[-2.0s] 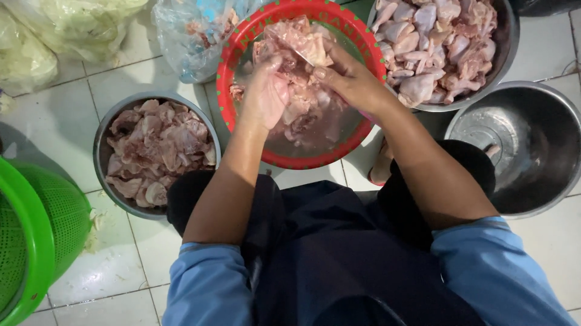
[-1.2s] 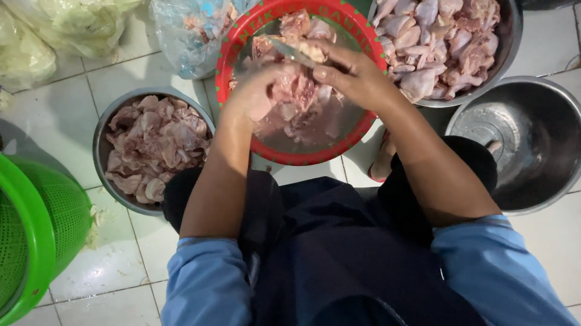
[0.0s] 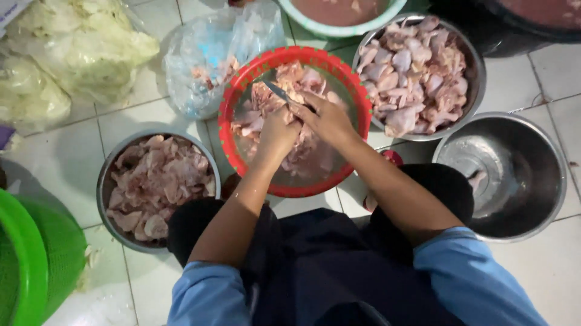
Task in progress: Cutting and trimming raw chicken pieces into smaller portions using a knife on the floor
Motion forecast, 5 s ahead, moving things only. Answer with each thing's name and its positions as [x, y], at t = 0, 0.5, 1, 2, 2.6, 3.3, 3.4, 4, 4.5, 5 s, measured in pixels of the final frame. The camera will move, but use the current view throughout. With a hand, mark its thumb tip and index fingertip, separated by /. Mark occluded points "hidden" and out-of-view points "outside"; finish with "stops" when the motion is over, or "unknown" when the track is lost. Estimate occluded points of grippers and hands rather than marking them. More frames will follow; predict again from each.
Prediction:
knife with pink handle: [300, 105] [311, 107] [305, 111] hidden hidden [311, 125] [313, 125] [300, 135] [299, 140] [341, 128]
large raw chicken leg piece: [292, 110] [293, 118] [297, 116] [300, 136] [283, 130] [263, 106] [259, 101] [249, 95] [256, 97] [256, 100]
left hand: [295, 122]/[302, 113] [305, 126]/[294, 108] [303, 114]/[305, 121] [301, 136]/[295, 114] [286, 125]/[271, 115] [271, 104]/[261, 119] [273, 106]/[258, 111] [269, 104]/[259, 94] [272, 107]/[260, 118] [276, 111]/[267, 102]
right hand: [295, 107]/[298, 94] [304, 102]/[301, 98] [299, 114]/[300, 95] [317, 97]/[323, 86] [298, 117]/[297, 92] [301, 119]/[295, 101] [304, 122]/[297, 106] [294, 123]/[290, 111] [295, 120]/[289, 111] [318, 107]/[315, 101]

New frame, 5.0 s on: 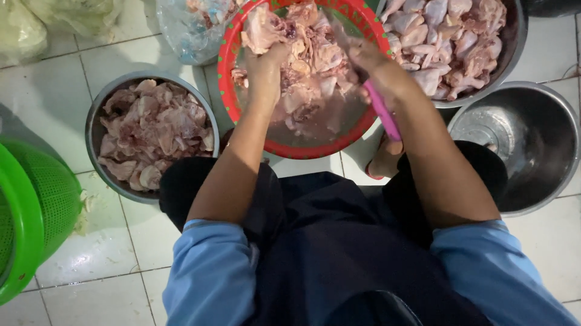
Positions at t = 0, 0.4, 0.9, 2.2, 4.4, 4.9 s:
knife with pink handle: [363, 77] [325, 76] [341, 43] hidden hidden hidden
large raw chicken leg piece: [266, 33] [282, 45] [273, 43] [434, 88] [476, 154] [476, 154]
left hand: [289, 50]/[279, 37] [301, 60]/[302, 58] [283, 64]/[268, 40] [439, 91]/[443, 75] [298, 108]/[294, 93] [301, 115]/[297, 106]
right hand: [341, 47]/[336, 40] [308, 52]/[307, 33] [326, 43]/[329, 21] [507, 61]/[485, 85] unknown

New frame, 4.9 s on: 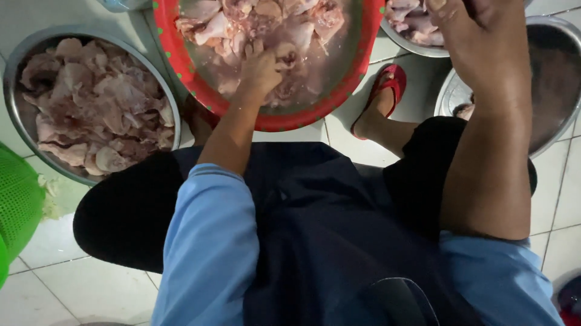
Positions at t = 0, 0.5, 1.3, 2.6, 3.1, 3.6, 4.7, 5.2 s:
knife with pink handle: hidden hidden [294, 75] [316, 125] [323, 105] [352, 103] [390, 49] [294, 93]
raw chicken drumstick: hidden hidden [265, 25] [281, 52] [267, 29] [302, 48] [485, 76] [485, 76]
left hand: [279, 73]/[273, 60] [291, 70]/[299, 70] [253, 60]/[244, 43] [279, 115]/[282, 91] [281, 93]/[267, 64] [311, 108]/[315, 84] [223, 37]/[215, 28] [254, 66]/[256, 66]
right hand: outside/[443, 14] [415, 0]/[408, 1] [269, 58]/[290, 10] [311, 107]/[301, 107] [296, 97]/[311, 63] [318, 79]/[323, 71] [376, 57]/[383, 40] [279, 81]/[279, 46]

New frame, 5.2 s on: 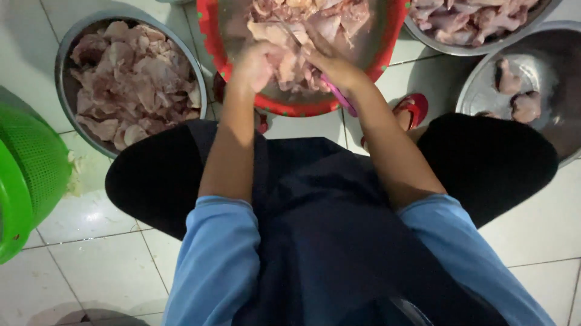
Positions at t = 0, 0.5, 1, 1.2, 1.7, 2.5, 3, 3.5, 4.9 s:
knife with pink handle: [316, 68] [327, 70] [347, 75] [352, 73] [366, 52] [325, 67] [330, 76] [356, 70] [350, 51]
flat chicken piece with skin: [283, 56] [297, 48] [311, 57] [302, 65] [245, 57] [151, 43] stops
chicken piece with orange fat: [260, 43] [260, 43] [260, 43] [260, 43] [260, 43] [265, 56] [308, 74] [307, 68] [307, 43]
left hand: [279, 48]/[281, 48] [280, 29]/[310, 27] [300, 48]/[303, 53] [310, 58]/[311, 59] [190, 53]/[202, 51] [264, 37]/[267, 27] [300, 58]/[320, 65] [295, 41]/[328, 60] [310, 42]/[278, 22]
right hand: [303, 51]/[305, 24] [312, 68]/[304, 37] [341, 62]/[334, 38] [347, 45]/[343, 34] [378, 18]/[356, 46] [318, 43]/[307, 48] [316, 62]/[316, 47] [346, 57]/[334, 21] [342, 43]/[337, 20]

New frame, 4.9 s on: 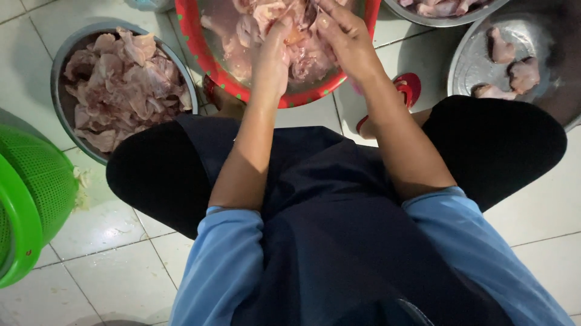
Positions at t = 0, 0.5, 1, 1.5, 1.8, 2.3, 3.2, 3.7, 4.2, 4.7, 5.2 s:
knife with pink handle: [329, 27] [314, 35] [316, 28] [317, 20] [396, 13] [311, 44] [317, 37] [310, 46] [324, 32] [326, 44] [332, 15]
chicken piece with orange fat: [286, 25] [283, 24] [278, 22] [286, 30] [262, 35] [275, 38] [266, 34] [265, 29] [262, 27] [293, 21] [292, 24]
left hand: [288, 23]/[257, 10] [292, 30]/[260, 3] [290, 26]/outside [291, 23]/[292, 29] [260, 35]/[260, 34] [280, 33]/[278, 36] [269, 24]/[257, 18] [267, 22]/[255, 9] [260, 16]/[248, 1] [286, 7]/outside [299, 18]/outside
right hand: [319, 20]/outside [305, 32]/outside [305, 27]/[308, 1] [312, 16]/outside [347, 22]/[352, 10] [299, 43]/[299, 3] [324, 44]/[311, 31] [302, 38]/[300, 24] [317, 37]/[307, 18] [313, 32]/[318, 12] [315, 20]/outside

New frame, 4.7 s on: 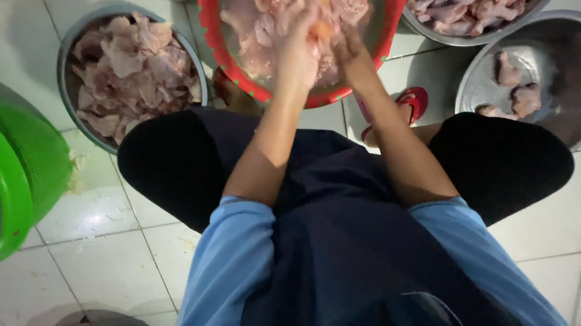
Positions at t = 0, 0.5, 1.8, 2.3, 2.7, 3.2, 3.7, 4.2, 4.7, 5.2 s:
knife with pink handle: [343, 50] [357, 22] [379, 39] [379, 37] [375, 37] [370, 38] [363, 28] [388, 53] [368, 41] [420, 34]
chicken piece with orange fat: [318, 24] [315, 27] [325, 47] [328, 48] [335, 31] [326, 38] [321, 27] [309, 23] [322, 30] [321, 27]
left hand: [311, 9]/outside [322, 22]/outside [330, 43]/[328, 6] [332, 42]/[335, 24] [329, 49]/[332, 3] [335, 43]/[333, 15] [331, 37]/[318, 8] [312, 25]/[288, 0] [327, 27]/outside [314, 21]/[310, 5]
right hand: [333, 37]/[339, 18] [341, 25]/outside [360, 49]/outside [350, 39]/[343, 8] [363, 13]/[365, 3] [358, 38]/outside [345, 27]/outside [373, 31]/outside [353, 43]/[348, 2] outside/[409, 10]

